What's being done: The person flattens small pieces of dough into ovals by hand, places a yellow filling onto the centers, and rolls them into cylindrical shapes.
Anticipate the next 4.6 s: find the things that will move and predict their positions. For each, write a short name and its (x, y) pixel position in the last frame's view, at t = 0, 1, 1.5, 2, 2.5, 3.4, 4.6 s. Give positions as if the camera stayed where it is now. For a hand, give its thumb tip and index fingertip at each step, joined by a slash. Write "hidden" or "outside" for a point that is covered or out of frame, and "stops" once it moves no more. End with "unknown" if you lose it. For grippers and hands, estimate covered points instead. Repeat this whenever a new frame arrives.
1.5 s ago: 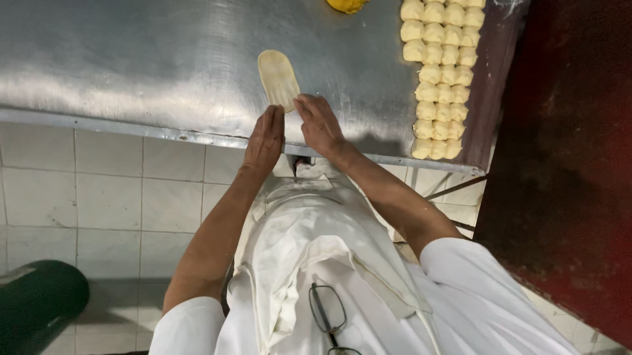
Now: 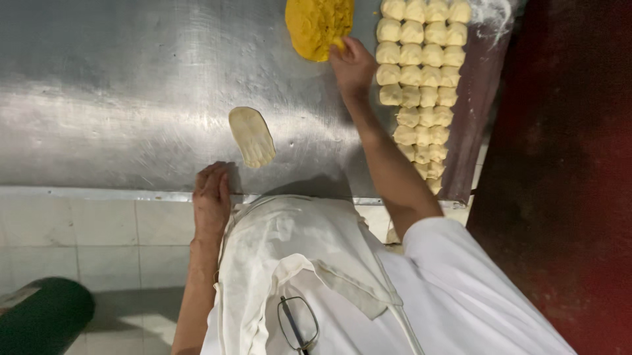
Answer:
pale dough piece: (252, 136) (238, 156) (248, 141) (248, 141) (248, 141) (242, 166) (240, 156)
pinch of yellow filling: (339, 43) (237, 139) (241, 127) (241, 127) (241, 127) hidden (230, 140)
left hand: (222, 178)/(225, 168) (234, 151)/(223, 136) (218, 151)/(201, 131) (184, 206)/(174, 199) (192, 186)/(186, 176) (230, 153)/(222, 145) (226, 151)/(214, 146)
right hand: (336, 50)/(344, 41) (249, 129)/(245, 120) (323, 66)/(331, 52) (312, 43)/(317, 30) (262, 126)/(260, 124) (231, 161)/(233, 148) (234, 147)/(240, 139)

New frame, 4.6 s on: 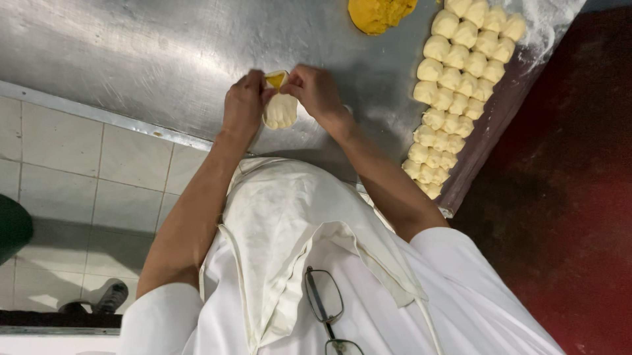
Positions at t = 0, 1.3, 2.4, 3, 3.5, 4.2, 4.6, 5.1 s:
pale dough piece: (279, 101) (286, 98) (295, 104) (296, 97) (323, 92) (324, 54) (316, 62) (306, 71)
left hand: (274, 89)/(263, 79) (277, 94)/(273, 70) (287, 108)/(288, 89) (285, 106)/(289, 84) (305, 102)/(309, 81) (232, 122)/(219, 102) (244, 104)/(234, 81) (209, 121)/(201, 105)
right hand: (281, 88)/(290, 81) (285, 94)/(291, 73) (291, 112)/(292, 95) (300, 106)/(300, 85) (319, 118)/(328, 96) (295, 85)/(304, 43) (286, 35)/outside (324, 109)/(333, 84)

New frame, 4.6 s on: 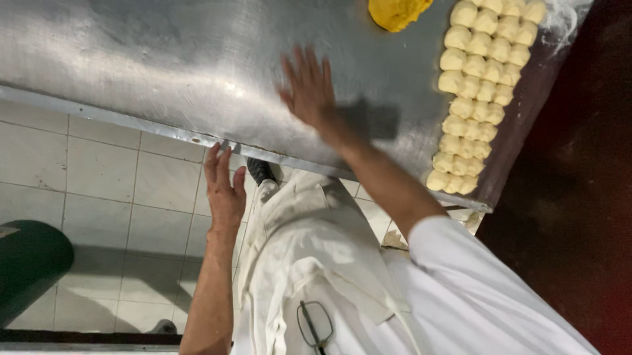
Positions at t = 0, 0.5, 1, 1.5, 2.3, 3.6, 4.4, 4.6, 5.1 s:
pale dough piece: (308, 113) (299, 124) (282, 155) (103, 101) outside hidden hidden hidden hidden
pale dough piece: (450, 82) (450, 82) (450, 82) (450, 82) (450, 82) (450, 82) (437, 129) (418, 153) (364, 112)
left hand: (242, 166)/(230, 148) (213, 185)/(204, 172) (251, 171)/(270, 165) (98, 100)/(108, 90) outside (203, 211)/(232, 217) (320, 241)/(350, 232) (292, 225)/(313, 210) (255, 225)/(256, 211)
right hand: (278, 89)/(284, 54) (322, 155)/(326, 132) (281, 150)/(277, 152) (276, 160)/(276, 134) (358, 212)/(361, 201) (357, 188)/(367, 181) (429, 131)/(445, 122) (404, 159)/(419, 146) (360, 104)/(368, 88)

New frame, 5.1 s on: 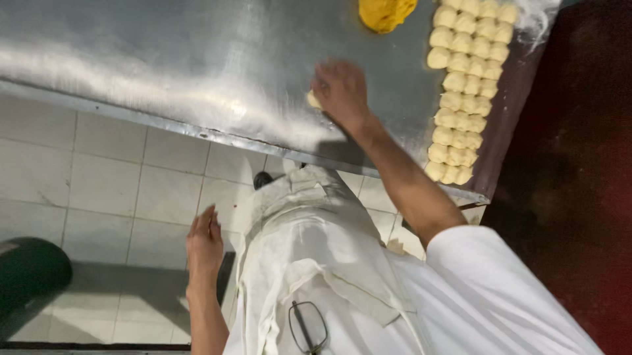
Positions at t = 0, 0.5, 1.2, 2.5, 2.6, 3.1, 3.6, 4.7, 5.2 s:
pale dough piece: (316, 99) (333, 112) (318, 118) (299, 110) (298, 112) (289, 127) (289, 127) (289, 127) (282, 140)
pinch of yellow filling: hidden hidden hidden hidden hidden hidden hidden (278, 128) (265, 136)
left hand: (213, 222)/(213, 207) (226, 231)/(221, 225) (272, 162)/(268, 148) (305, 162)/(309, 143) (306, 163)/(309, 144) (292, 169)/(295, 150) (253, 212)/(244, 203) (226, 162)/(221, 149) (266, 145)/(255, 127)
right hand: (310, 90)/(315, 73) (296, 83)/(311, 41) (270, 70)/(285, 24) (321, 157)/(309, 139) (320, 159)/(309, 141) (402, 30)/(412, 8) (401, 9)/outside (282, 129)/(281, 119) (275, 144)/(272, 127)

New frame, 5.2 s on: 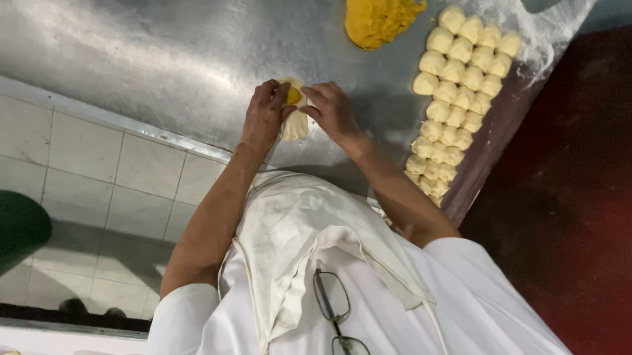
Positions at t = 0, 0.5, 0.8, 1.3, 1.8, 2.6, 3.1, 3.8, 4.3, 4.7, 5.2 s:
pale dough piece: (293, 110) (294, 107) (296, 116) (293, 108) (293, 111) (295, 108) (296, 111) (303, 109) (306, 106) (306, 102) (311, 102)
left hand: (292, 105)/(287, 83) (285, 97)/(275, 69) (288, 103)/(287, 87) (268, 97)/(267, 94) (282, 99)/(281, 98) (290, 93)/(284, 78) (291, 98)/(287, 84) (299, 105)/(300, 86) (303, 109)/(303, 90) (304, 107)/(304, 87) (303, 113)/(306, 94)
right hand: (301, 107)/(304, 87) (305, 87)/(307, 66) (298, 102)/(299, 89) (315, 92)/(318, 86) (299, 100)/(301, 95) (297, 93)/(304, 82) (299, 101)/(305, 91) (305, 107)/(306, 90) (308, 111)/(312, 95) (308, 111)/(310, 93) (320, 113)/(320, 95)

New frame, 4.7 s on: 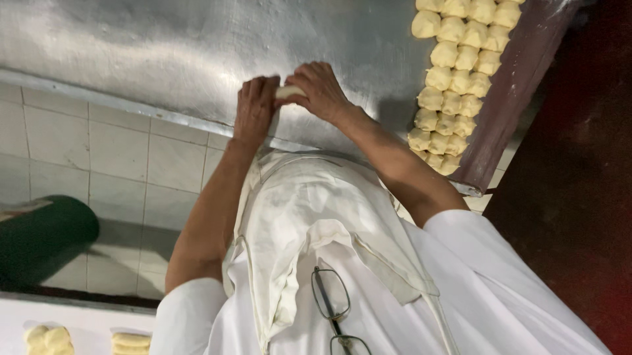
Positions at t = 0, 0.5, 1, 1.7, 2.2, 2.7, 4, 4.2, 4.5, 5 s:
pale dough piece: (289, 93) (291, 96) (306, 63) (255, 80) (216, 53) outside outside stops
pale dough ball: (426, 25) (426, 25) (426, 25) (426, 25) (426, 25) (426, 25) (426, 25) (426, 25) (414, 16) (316, 46)
left hand: (283, 101)/(278, 80) (282, 108)/(280, 88) (261, 113)/(258, 94) (252, 110)/(236, 79) (208, 67)/(199, 46) outside outside outside (144, 56)/(143, 52) (221, 79)/(220, 74)
right hand: (289, 103)/(288, 84) (301, 105)/(296, 86) (293, 98)/(297, 65) (277, 100)/(269, 70) (237, 56)/(239, 39) outside (336, 79)/(346, 75) (372, 34)/(401, 33) (383, 28)/(401, 20) (293, 74)/(304, 40)

